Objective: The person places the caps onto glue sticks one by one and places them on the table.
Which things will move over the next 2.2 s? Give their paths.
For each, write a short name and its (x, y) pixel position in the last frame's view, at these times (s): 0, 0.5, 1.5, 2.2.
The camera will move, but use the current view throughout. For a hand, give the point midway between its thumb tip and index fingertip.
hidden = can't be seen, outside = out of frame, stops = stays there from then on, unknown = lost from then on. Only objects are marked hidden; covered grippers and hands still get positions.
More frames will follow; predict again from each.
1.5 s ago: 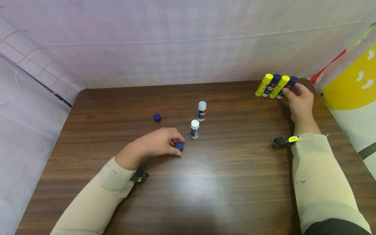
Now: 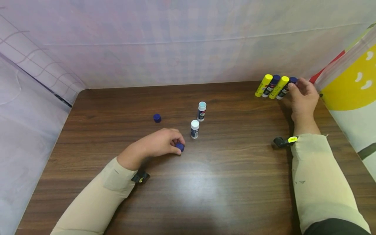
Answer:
right hand: (296, 82) (303, 79) (311, 68) (295, 65)

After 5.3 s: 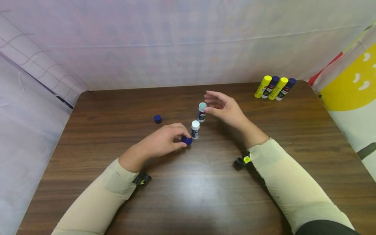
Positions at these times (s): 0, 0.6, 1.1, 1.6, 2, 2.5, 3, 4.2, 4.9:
navy blue glue cap: (187, 140) (187, 140) (187, 140) (187, 141) (187, 141) (188, 141) (188, 141) (187, 140) (191, 130)
left hand: (194, 142) (194, 142) (194, 142) (194, 142) (194, 142) (194, 142) (195, 142) (195, 141) (197, 131)
right hand: (210, 101) (208, 104) (205, 108) (204, 111) (203, 114) (204, 114) (204, 113) (205, 113) (207, 113)

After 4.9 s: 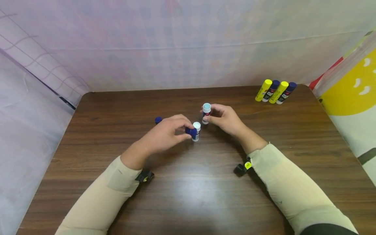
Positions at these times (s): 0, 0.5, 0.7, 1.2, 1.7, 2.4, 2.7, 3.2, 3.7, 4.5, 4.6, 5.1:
navy blue glue cap: (192, 132) (195, 122) (197, 118) (197, 108) (196, 110) (196, 111) (196, 112) (196, 112) stops
left hand: (197, 134) (201, 124) (202, 120) (203, 111) stops

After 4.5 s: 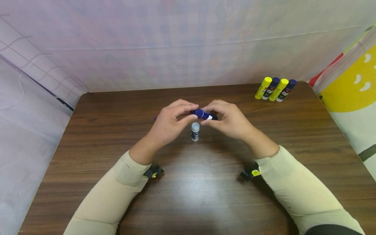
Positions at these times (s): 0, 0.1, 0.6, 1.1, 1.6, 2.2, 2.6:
navy blue glue stick: (207, 116) (207, 116) (207, 115) (207, 115) (207, 113) (219, 106) (234, 96)
navy blue glue cap: (199, 114) (199, 113) (199, 113) (198, 112) (198, 109) (212, 100) (229, 88)
left hand: (203, 112) (204, 113) (203, 112) (202, 111) (201, 109) (193, 104) (188, 101)
right hand: (206, 118) (206, 118) (206, 118) (206, 117) (207, 116) (219, 108) (235, 100)

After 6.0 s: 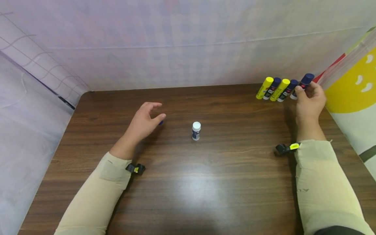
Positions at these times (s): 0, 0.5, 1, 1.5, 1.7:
navy blue glue cap: (308, 78) (307, 80) (305, 81) (303, 83) (302, 83)
left hand: (170, 110) (169, 114) (169, 116) stops

